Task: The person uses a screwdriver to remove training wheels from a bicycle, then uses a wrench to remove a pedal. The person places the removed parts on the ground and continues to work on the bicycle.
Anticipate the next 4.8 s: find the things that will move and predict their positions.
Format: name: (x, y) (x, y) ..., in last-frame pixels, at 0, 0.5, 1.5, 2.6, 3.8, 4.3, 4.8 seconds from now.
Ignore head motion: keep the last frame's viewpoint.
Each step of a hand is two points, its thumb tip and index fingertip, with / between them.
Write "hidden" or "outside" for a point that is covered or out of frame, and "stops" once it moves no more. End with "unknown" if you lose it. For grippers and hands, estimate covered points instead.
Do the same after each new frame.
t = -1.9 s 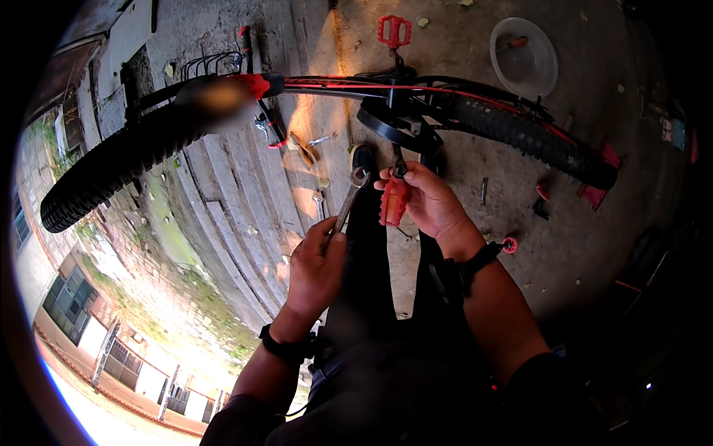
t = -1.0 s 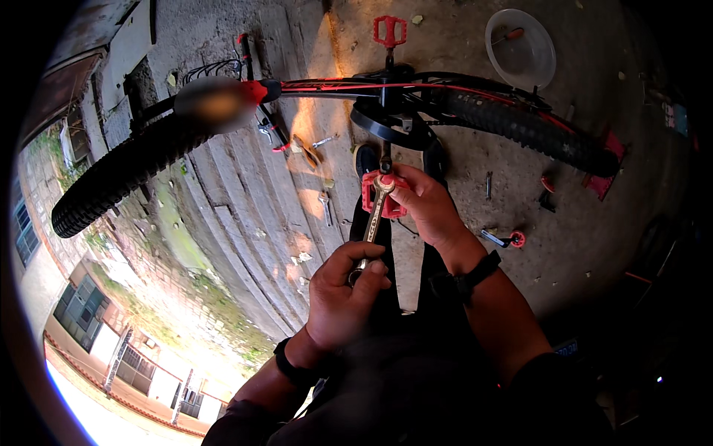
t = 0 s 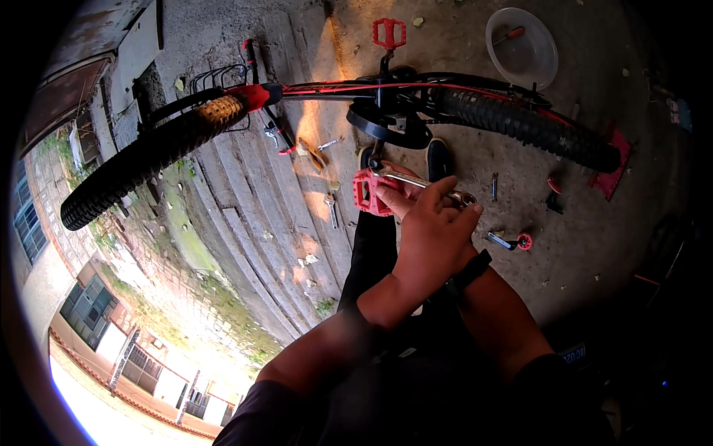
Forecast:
silver combination wrench: (421, 185) (404, 188) (360, 156) hidden (358, 202) (355, 171) hidden
red bicycle pedal: (374, 193) (370, 192) (387, 196) (383, 193) (394, 188) (396, 196) (403, 199)
left hand: (472, 213)/(448, 182) (443, 205)/(427, 183) (341, 141)/(354, 141) (398, 204)/(373, 173) (395, 182)/(379, 168) (359, 161)/(380, 167) (385, 153)/(402, 162)
right hand: (383, 189)/(378, 165) (387, 189)/(378, 165) (409, 166)/(386, 162) (403, 171)/(394, 158) (374, 233)/(364, 209) (420, 157)/(414, 155) (412, 170)/(398, 156)

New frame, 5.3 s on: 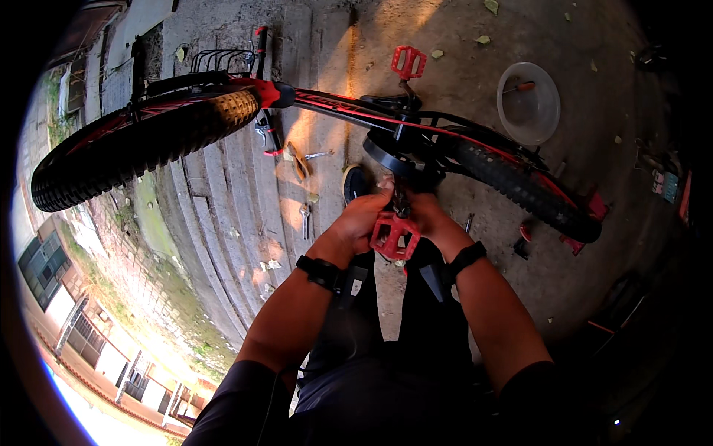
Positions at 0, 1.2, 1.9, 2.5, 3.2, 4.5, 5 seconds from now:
silver combination wrench: hidden (362, 204) hidden hidden hidden (400, 163) (400, 163)
red bicycle pedal: (394, 236) (398, 245) (391, 234) (384, 233) (385, 233) (284, 211) (284, 211)
left hand: (388, 182)/(403, 201) (390, 210)/(401, 211) (384, 190)/(400, 199) (378, 191)/(393, 199) (376, 191)/(392, 198) (380, 194)/(379, 190) (389, 164)/(396, 161)
right hand: (391, 203)/(385, 182) (415, 233)/(416, 218) (395, 206)/(387, 184) (389, 201)/(386, 193) (393, 208)/(393, 192) (438, 215)/(438, 204) (442, 209)/(436, 202)

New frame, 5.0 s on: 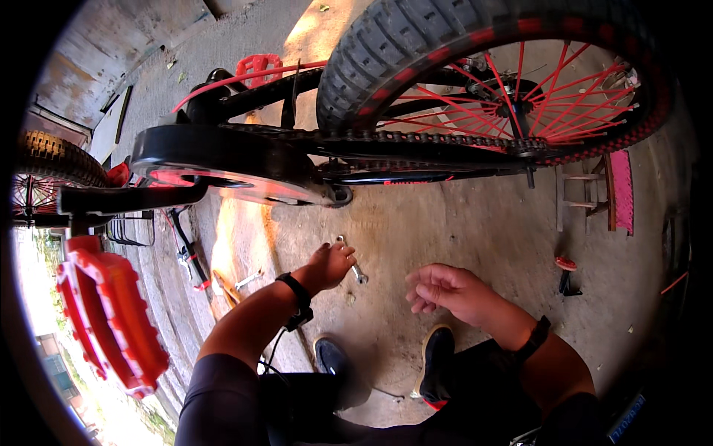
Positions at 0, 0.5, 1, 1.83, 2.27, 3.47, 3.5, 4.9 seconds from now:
silver combination wrench: (352, 261) (340, 283) (297, 273) hidden hidden (129, 237) (127, 238) (87, 293)
red bicycle pedal: (109, 318) (109, 318) (109, 318) (173, 241) (171, 237) (179, 236) (180, 235) (170, 237)
left hand: (341, 267)/(350, 260) (333, 284)/(331, 283) (301, 277)/(301, 273) unknown
right hand: (421, 289)/(410, 283) (421, 273)/(409, 267) (366, 270)/(350, 261) (157, 205)/(97, 153) (139, 195)/(91, 166) (141, 199)/(112, 166) (140, 199)/(113, 166) (128, 197)/(96, 168)

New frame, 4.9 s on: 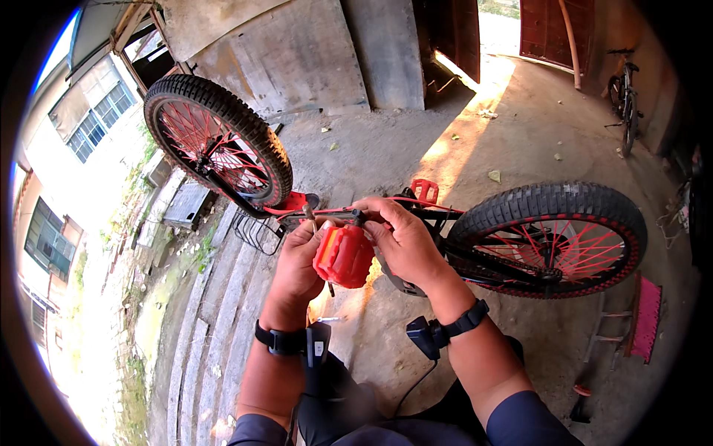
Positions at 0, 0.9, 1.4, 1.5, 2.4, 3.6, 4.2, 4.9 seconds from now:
silver combination wrench: (319, 250) (329, 232) (329, 223) (330, 222) (323, 236) (320, 223) (340, 262) (298, 245)
red bicycle pedal: (344, 256) (312, 258) (305, 255) (303, 255) (302, 249) (302, 251) (312, 255) (348, 264)
left hand: (321, 225)/(335, 224) (334, 229)/(347, 224) (319, 224)/(339, 225) (318, 224)/(338, 225) (341, 236)/(346, 224) (321, 227)/(337, 223) (328, 241)/(352, 244) (291, 233)/(315, 231)
right hand: (366, 228)/(359, 207) (352, 226)/(348, 213) (349, 225)/(346, 215) (348, 225)/(345, 216) (353, 223)/(347, 210) (351, 225)/(344, 207) (348, 225)/(345, 216) (363, 222)/(362, 212)

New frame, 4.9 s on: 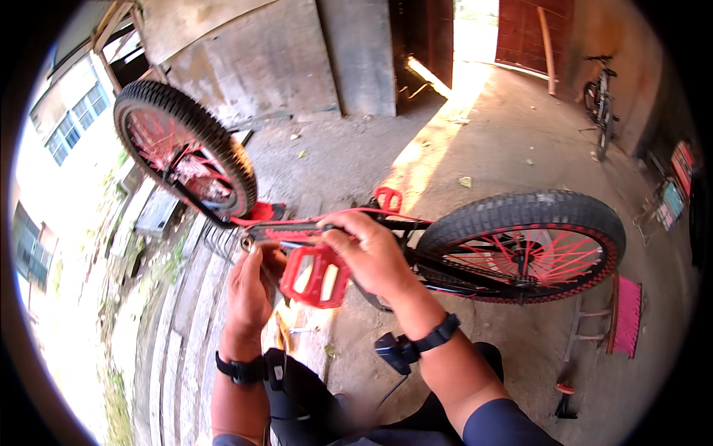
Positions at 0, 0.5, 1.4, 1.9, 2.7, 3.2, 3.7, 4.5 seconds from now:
silver combination wrench: (261, 261) (236, 240) (272, 219) (300, 248) (342, 282) (344, 293) (389, 282) (417, 328)
red bicycle pedal: (315, 277) (318, 279) (315, 278) (322, 280) (349, 314) (349, 318) (339, 296) (345, 311)
left hand: (252, 249)/(277, 246) (211, 218)/(236, 218) (250, 197)/(265, 205) (287, 247)/(310, 246) (323, 273)/(338, 277) (323, 281)/(346, 296) (345, 274)/(343, 275) (352, 282)/(342, 291)
right hand: (325, 237)/(323, 226) (332, 245)/(326, 228) (339, 248)/(328, 225) (349, 249)/(338, 226) (344, 297)/(345, 281) (347, 296)/(348, 278) (392, 292)/(395, 287) (406, 329)/(407, 328)

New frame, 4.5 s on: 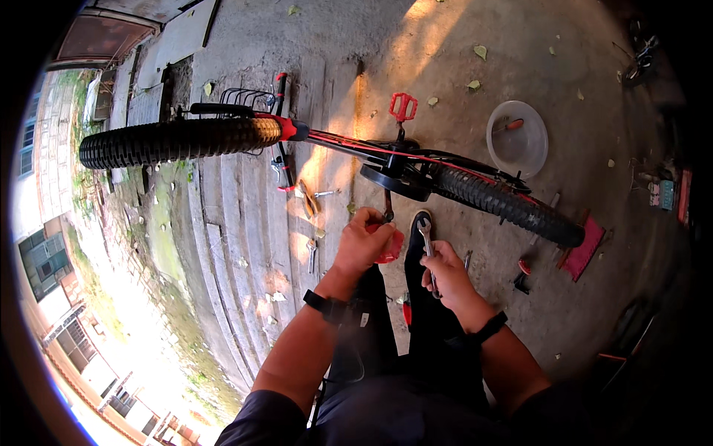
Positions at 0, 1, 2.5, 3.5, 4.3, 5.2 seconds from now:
silver combination wrench: (430, 256) (404, 252) (396, 248) stops
right hand: (424, 258)/(424, 252) (389, 252)/(395, 249) (381, 252)/(387, 248) (383, 251)/(384, 249) stops

